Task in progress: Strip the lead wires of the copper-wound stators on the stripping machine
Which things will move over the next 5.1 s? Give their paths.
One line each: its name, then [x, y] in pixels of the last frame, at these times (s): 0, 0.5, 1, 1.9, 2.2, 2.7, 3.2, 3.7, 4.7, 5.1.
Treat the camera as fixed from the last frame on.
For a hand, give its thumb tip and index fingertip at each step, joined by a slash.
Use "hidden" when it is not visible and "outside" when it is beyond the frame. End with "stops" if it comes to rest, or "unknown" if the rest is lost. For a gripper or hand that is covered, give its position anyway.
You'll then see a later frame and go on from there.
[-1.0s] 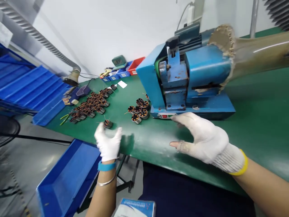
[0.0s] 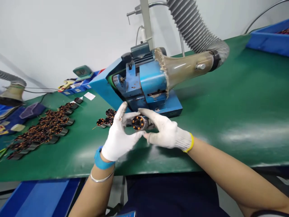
copper-wound stator: [139, 123] [147, 115] [153, 117] [157, 99] [159, 99] [157, 106] [142, 118] [145, 123] [142, 121] [145, 117]
left hand: [144, 132]/[125, 103] [150, 124]/[139, 120] [157, 126]/[145, 112] [162, 102]/[158, 100] [163, 102]/[158, 99] [167, 113]/[158, 102] [151, 122]/[141, 108] [150, 127]/[147, 113] [150, 125]/[140, 113] [154, 121]/[141, 105]
right hand: [143, 135]/[137, 110] [148, 125]/[148, 106] [145, 124]/[151, 110] [151, 104]/[155, 98] [152, 103]/[157, 98] [150, 110]/[156, 100] [151, 128]/[144, 108] [151, 119]/[148, 119] [153, 112]/[153, 115] [140, 128]/[145, 109]

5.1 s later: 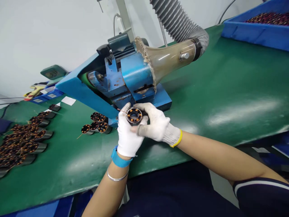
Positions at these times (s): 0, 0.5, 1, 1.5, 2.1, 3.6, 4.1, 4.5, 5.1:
copper-wound stator: [134, 116] [143, 101] [142, 109] [134, 116] [133, 115] [130, 117] [129, 119] [133, 119] [140, 116]
left hand: [145, 119]/[129, 104] [147, 105]/[137, 91] [151, 112]/[138, 98] [147, 119]/[134, 106] [145, 123]/[135, 105] [140, 120]/[127, 109] [139, 121]/[126, 110] [141, 120]/[131, 109] [152, 118]/[139, 108]
right hand: [131, 130]/[134, 107] [138, 103]/[139, 94] [136, 113]/[138, 99] [141, 121]/[135, 99] [145, 114]/[138, 94] [149, 106]/[147, 100] [147, 105]/[151, 109] [144, 106]/[147, 108] [150, 97]/[148, 99]

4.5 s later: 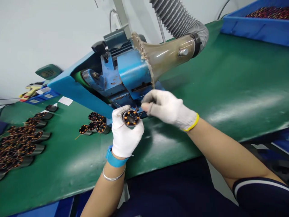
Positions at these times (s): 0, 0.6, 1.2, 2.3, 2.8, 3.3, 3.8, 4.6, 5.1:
copper-wound stator: [131, 119] [138, 115] [139, 99] [128, 138] [41, 167] hidden hidden hidden hidden
copper-wound stator: [85, 130] [85, 130] [85, 130] [85, 130] [85, 130] [82, 134] [128, 141] [147, 96] [147, 93]
left hand: [139, 120]/[129, 108] [151, 117]/[137, 106] [149, 99]/[137, 94] [142, 137]/[126, 129] [84, 155]/[59, 162] [96, 132]/[87, 126] [134, 151]/[120, 127] [158, 106]/[147, 97] [155, 101]/[146, 101]
right hand: [142, 105]/[145, 106] [148, 95]/[146, 97] [145, 96]/[138, 93] [140, 121]/[133, 117] [134, 131]/[128, 130] [132, 143]/[126, 140] [131, 149]/[119, 130] [139, 102]/[145, 93] [142, 99]/[145, 92]

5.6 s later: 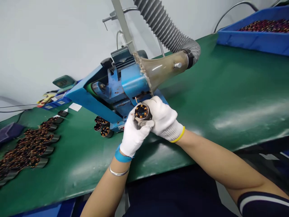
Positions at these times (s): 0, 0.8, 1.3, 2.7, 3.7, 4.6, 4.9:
copper-wound stator: [143, 113] [125, 119] [135, 121] [144, 105] [134, 122] [133, 122] [134, 118]
left hand: [155, 119]/[143, 105] [140, 119]/[123, 105] [146, 121]/[133, 111] [145, 106]/[137, 103] [145, 120]/[132, 115] [147, 119]/[130, 117] [146, 119]/[132, 108]
right hand: [139, 115]/[144, 105] [139, 123]/[132, 108] [152, 98]/[151, 100] [135, 109]/[137, 100] [143, 112]/[139, 110] [146, 106]/[146, 109] [133, 122]/[136, 108]

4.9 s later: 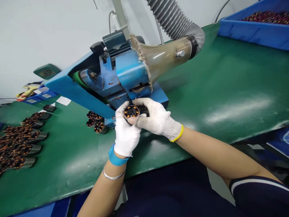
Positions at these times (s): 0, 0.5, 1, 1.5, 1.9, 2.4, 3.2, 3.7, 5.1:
copper-wound stator: [132, 113] [137, 100] [142, 109] [125, 113] [131, 115] [126, 114] [131, 112] [138, 99] [67, 162]
left hand: [145, 114]/[128, 102] [143, 104]/[134, 94] [152, 110]/[136, 97] [141, 123]/[129, 103] [143, 121]/[132, 106] [138, 116]/[124, 105] [141, 116]/[126, 102] [141, 104]/[129, 94] [80, 162]/[58, 165]
right hand: [130, 117]/[133, 102] [135, 100]/[134, 93] [138, 107]/[140, 98] [131, 126]/[130, 104] [142, 114]/[132, 102] [138, 118]/[130, 98] [132, 116]/[135, 100] [133, 99]/[133, 94] [126, 146]/[125, 131]

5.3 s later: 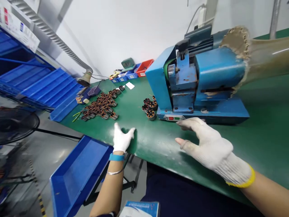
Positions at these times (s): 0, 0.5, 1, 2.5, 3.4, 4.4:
copper-wound stator: [151, 115] [150, 118] [186, 126] [221, 97] [192, 114] [200, 116]
left hand: [134, 127]/[116, 121] [157, 123]/[150, 115] [184, 139]/[170, 113] [236, 103]/[219, 96] [198, 118]/[189, 97] [199, 121]/[197, 108]
right hand: [178, 136]/[178, 124] [175, 141]/[173, 129] [185, 135]/[181, 116] [207, 99]/[214, 95] [190, 123]/[191, 100] [210, 108]/[201, 109]

